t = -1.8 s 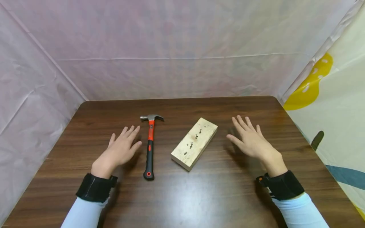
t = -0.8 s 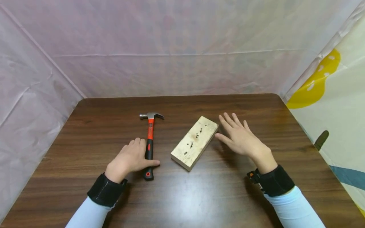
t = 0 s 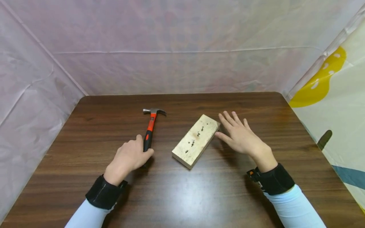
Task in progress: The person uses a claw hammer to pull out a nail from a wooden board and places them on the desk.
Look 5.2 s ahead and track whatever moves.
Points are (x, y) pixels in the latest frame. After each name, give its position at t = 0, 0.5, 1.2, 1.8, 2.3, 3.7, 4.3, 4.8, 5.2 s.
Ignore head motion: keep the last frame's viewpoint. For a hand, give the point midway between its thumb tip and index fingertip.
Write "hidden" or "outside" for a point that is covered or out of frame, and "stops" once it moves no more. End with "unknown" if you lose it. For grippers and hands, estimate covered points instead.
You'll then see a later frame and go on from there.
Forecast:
claw hammer with red and black handle: (149, 135) (147, 134) (145, 133) (149, 127) (154, 128) (177, 143) (180, 147) stops
left hand: (145, 149) (143, 147) (140, 144) (143, 140) (148, 140) (167, 156) (169, 160) (169, 157) (163, 148)

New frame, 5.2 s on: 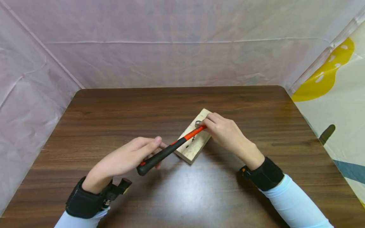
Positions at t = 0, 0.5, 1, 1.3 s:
claw hammer with red and black handle: (179, 143) (179, 136) (187, 124) (191, 118)
left hand: (163, 145) (157, 134) (161, 136) (163, 137)
right hand: (201, 127) (202, 127) (206, 123) (207, 121)

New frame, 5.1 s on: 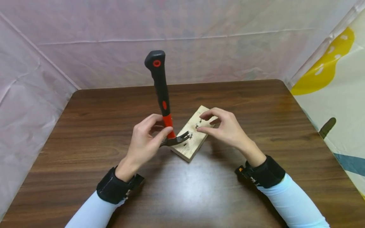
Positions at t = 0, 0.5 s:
right hand: (198, 124) (208, 118)

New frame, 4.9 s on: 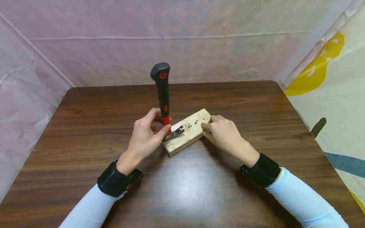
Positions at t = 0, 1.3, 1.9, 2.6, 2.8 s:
claw hammer with red and black handle: (164, 106) (154, 109) (147, 112) (141, 114) (140, 115)
left hand: (168, 121) (165, 122) (162, 124) (159, 125) (159, 126)

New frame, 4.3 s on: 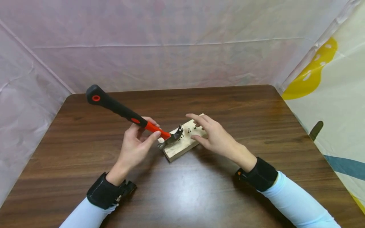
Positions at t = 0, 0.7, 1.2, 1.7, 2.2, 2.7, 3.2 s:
claw hammer with red and black handle: (135, 118) (139, 118) (142, 117) (146, 116) (146, 115) (147, 113) (146, 112)
thin metal nail: (181, 129) (186, 133) (188, 136) (189, 138) (191, 136) (201, 128) (211, 120)
left hand: (157, 128) (162, 128) (164, 129) (167, 129) (166, 128) (164, 125) (162, 126)
right hand: (188, 126) (185, 135) (186, 138) (187, 138) (189, 134) (199, 127) (210, 120)

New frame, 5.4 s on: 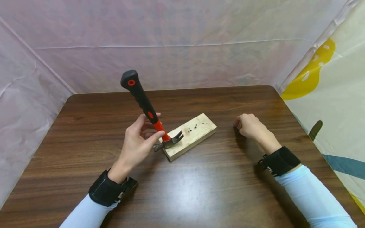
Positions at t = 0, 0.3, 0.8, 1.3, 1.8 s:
right hand: (236, 126) (238, 125) (238, 126) (238, 126) (217, 121)

